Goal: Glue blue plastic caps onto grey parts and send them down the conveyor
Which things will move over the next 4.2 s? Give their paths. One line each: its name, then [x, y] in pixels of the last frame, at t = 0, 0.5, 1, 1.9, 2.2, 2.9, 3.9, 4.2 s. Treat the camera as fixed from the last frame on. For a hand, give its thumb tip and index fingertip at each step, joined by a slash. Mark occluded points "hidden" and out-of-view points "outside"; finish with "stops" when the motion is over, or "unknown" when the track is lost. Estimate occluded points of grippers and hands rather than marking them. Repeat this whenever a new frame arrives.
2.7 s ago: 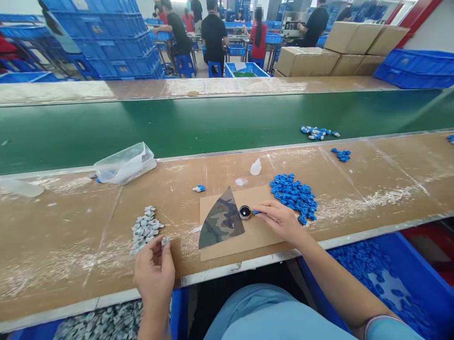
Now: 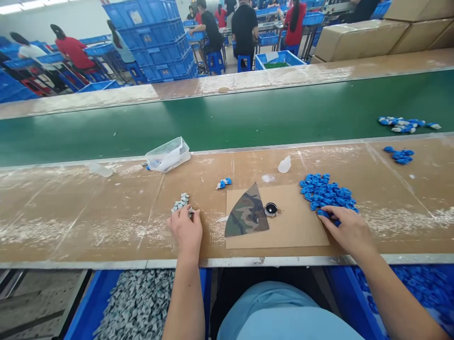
blue plastic cap: [321, 213] [286, 211] [276, 208] [271, 229] [274, 233] [238, 203] [230, 187] [230, 187]
grey plastic part: [190, 211] [216, 211] [248, 222] [265, 231] [268, 235] [234, 205] [233, 190] [233, 190]
blue plastic cap: hidden hidden hidden hidden hidden [315, 205] [303, 207] [299, 208]
left hand: [197, 210]/[195, 208] [217, 213]/[216, 208] [252, 223]/[250, 219] [267, 233]/[263, 223] [271, 237]/[267, 227] [239, 206]/[234, 202] [186, 223]/[190, 215] [210, 219]/[211, 213]
right hand: [322, 213]/[320, 212] [288, 212]/[280, 209] [280, 210]/[271, 206] [271, 233]/[268, 230] [275, 236]/[269, 233] [312, 208]/[307, 204] unknown

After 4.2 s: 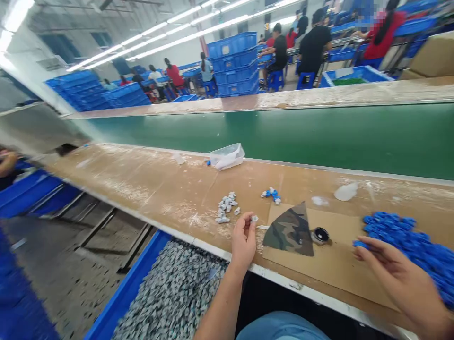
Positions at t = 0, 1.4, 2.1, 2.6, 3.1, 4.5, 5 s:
blue plastic cap: [360, 246] hidden hidden [318, 251] [315, 253] [285, 205] [285, 205]
grey plastic part: [254, 218] [302, 246] [306, 248] [310, 250] [310, 253] [280, 201] [280, 201]
blue plastic cap: hidden hidden hidden hidden hidden [378, 255] [341, 242]
grey plastic part: hidden hidden hidden hidden hidden [242, 209] [304, 242]
left hand: [253, 222]/[254, 216] [305, 250]/[306, 243] [306, 250]/[307, 241] [309, 255]/[305, 245] [309, 256]/[302, 247] [241, 211]/[243, 208] [306, 244]/[298, 239]

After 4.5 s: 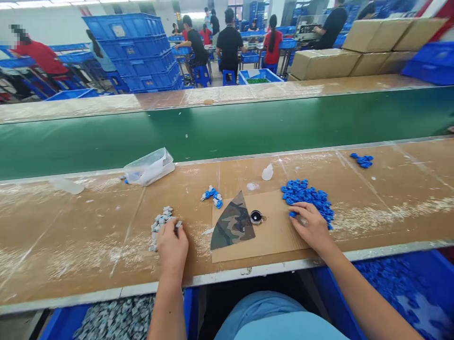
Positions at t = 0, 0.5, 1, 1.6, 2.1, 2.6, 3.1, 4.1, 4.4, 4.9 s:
blue plastic cap: [292, 214] [267, 217] [261, 214] [262, 215] [252, 232] [253, 237] [221, 206] [228, 193] stops
grey plastic part: [178, 225] [240, 232] [241, 230] [242, 230] [246, 236] [248, 240] [217, 209] [225, 190] stops
blue plastic cap: hidden hidden hidden hidden hidden hidden [318, 226] [270, 216] [262, 216] [261, 215]
grey plastic part: hidden hidden hidden hidden hidden hidden hidden [175, 236] [215, 234] [242, 234]
left hand: [180, 225]/[183, 221] [244, 232]/[240, 229] [244, 232]/[241, 228] [244, 233]/[241, 228] [249, 239]/[245, 230] [252, 240]/[247, 233] [222, 211]/[216, 207] [180, 236]/[179, 233] [220, 234]/[216, 229] [246, 238]/[242, 232]
right hand: [292, 215]/[286, 211] [267, 221]/[260, 213] [266, 216]/[255, 211] [266, 216]/[259, 214] [255, 234]/[250, 232] [252, 240]/[249, 237] [316, 227]/[314, 226] [272, 219]/[267, 214] [264, 216]/[258, 215] [264, 216]/[257, 214]

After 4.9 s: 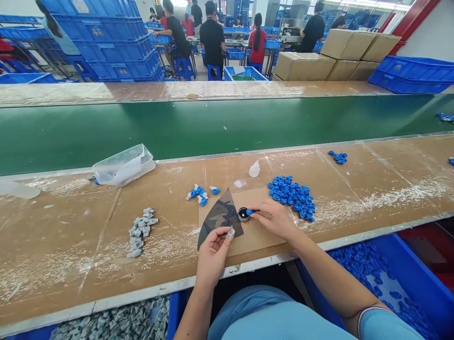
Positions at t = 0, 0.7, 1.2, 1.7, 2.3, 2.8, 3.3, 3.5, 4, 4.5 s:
blue plastic cap: [249, 212] [241, 232] [242, 233] [205, 203] hidden hidden hidden hidden hidden hidden
grey plastic part: [231, 232] [236, 236] [237, 237] [199, 206] hidden hidden hidden hidden hidden hidden
blue plastic cap: hidden hidden hidden [284, 202] [282, 204] [268, 207] [255, 215] [252, 211] stops
grey plastic part: hidden hidden hidden hidden [135, 248] [164, 243] [229, 228] stops
left hand: [234, 235]/[230, 230] [239, 238]/[235, 229] [240, 236]/[234, 228] [203, 209]/[198, 204] [141, 246]/[138, 242] [171, 239]/[167, 236] [233, 230]/[228, 223] [233, 231]/[228, 223] [232, 231]/[229, 226] [232, 231]/[229, 227]
right hand: [252, 213]/[245, 211] [241, 236]/[238, 234] [243, 237]/[239, 231] [285, 204]/[280, 201] [281, 205]/[277, 203] [268, 211]/[264, 205] [253, 219]/[249, 213] [253, 213]/[247, 209] stops

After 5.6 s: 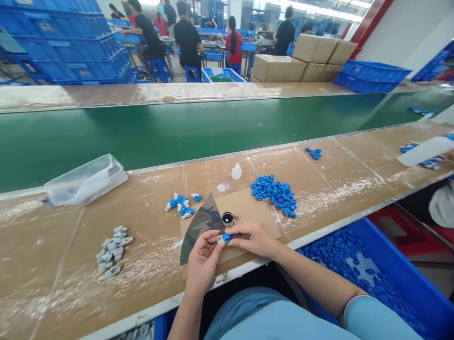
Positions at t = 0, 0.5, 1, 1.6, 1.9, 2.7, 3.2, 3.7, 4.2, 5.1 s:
blue plastic cap: [226, 237] [194, 209] [196, 212] stops
grey plastic part: [221, 242] [189, 212] hidden hidden hidden hidden hidden hidden hidden hidden
blue plastic cap: hidden [274, 203] [269, 202] [236, 213] [233, 216] [228, 233] [228, 239] [227, 239] [230, 242] [229, 237]
grey plastic part: hidden hidden [115, 267] [183, 241] [203, 237] [223, 238] [223, 244] [223, 244] [225, 246] [225, 242]
left hand: [224, 241]/[217, 233] [192, 213]/[187, 211] [124, 264]/[127, 256] [183, 244]/[182, 239] [207, 239]/[205, 234] [226, 241]/[220, 229] [226, 244]/[221, 236] [227, 244]/[221, 239] [229, 246]/[224, 239] [230, 240]/[224, 234]
right hand: [229, 240]/[226, 234] [273, 204]/[269, 203] [267, 204]/[263, 200] [237, 215]/[231, 214] [236, 216]/[227, 215] [230, 235]/[224, 233] [228, 242]/[225, 241] [228, 242]/[225, 242] [230, 246]/[225, 242] [232, 243]/[223, 232]

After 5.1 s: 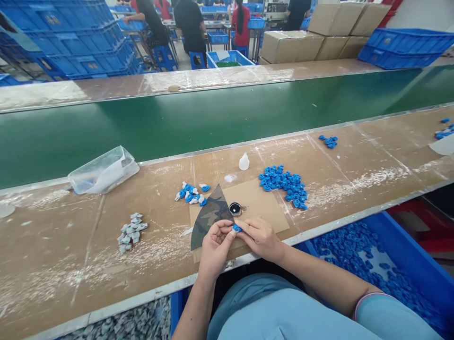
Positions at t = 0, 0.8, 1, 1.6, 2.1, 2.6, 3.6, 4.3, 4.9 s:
blue plastic cap: [236, 228] [189, 207] [187, 208] stops
grey plastic part: [232, 232] [184, 210] [183, 212] [179, 212] stops
blue plastic cap: hidden [265, 190] [265, 190] [265, 190] [245, 205] [240, 207] [242, 215] [239, 224] [236, 235]
grey plastic part: hidden hidden hidden hidden [141, 235] [156, 235] [217, 231] [228, 230] [232, 238]
left hand: [237, 230]/[231, 224] [189, 211]/[181, 208] [186, 214]/[179, 208] [141, 232]/[145, 225] [142, 234]/[145, 229] [157, 237]/[163, 231] [220, 234]/[217, 228] [230, 234]/[226, 225] [234, 239]/[230, 231]
right hand: [239, 233]/[230, 222] [265, 192]/[262, 190] [265, 191]/[263, 190] [263, 193]/[259, 190] [245, 208]/[241, 202] [243, 208]/[236, 207] [243, 218]/[240, 213] [240, 227]/[236, 223] [238, 238]/[235, 237]

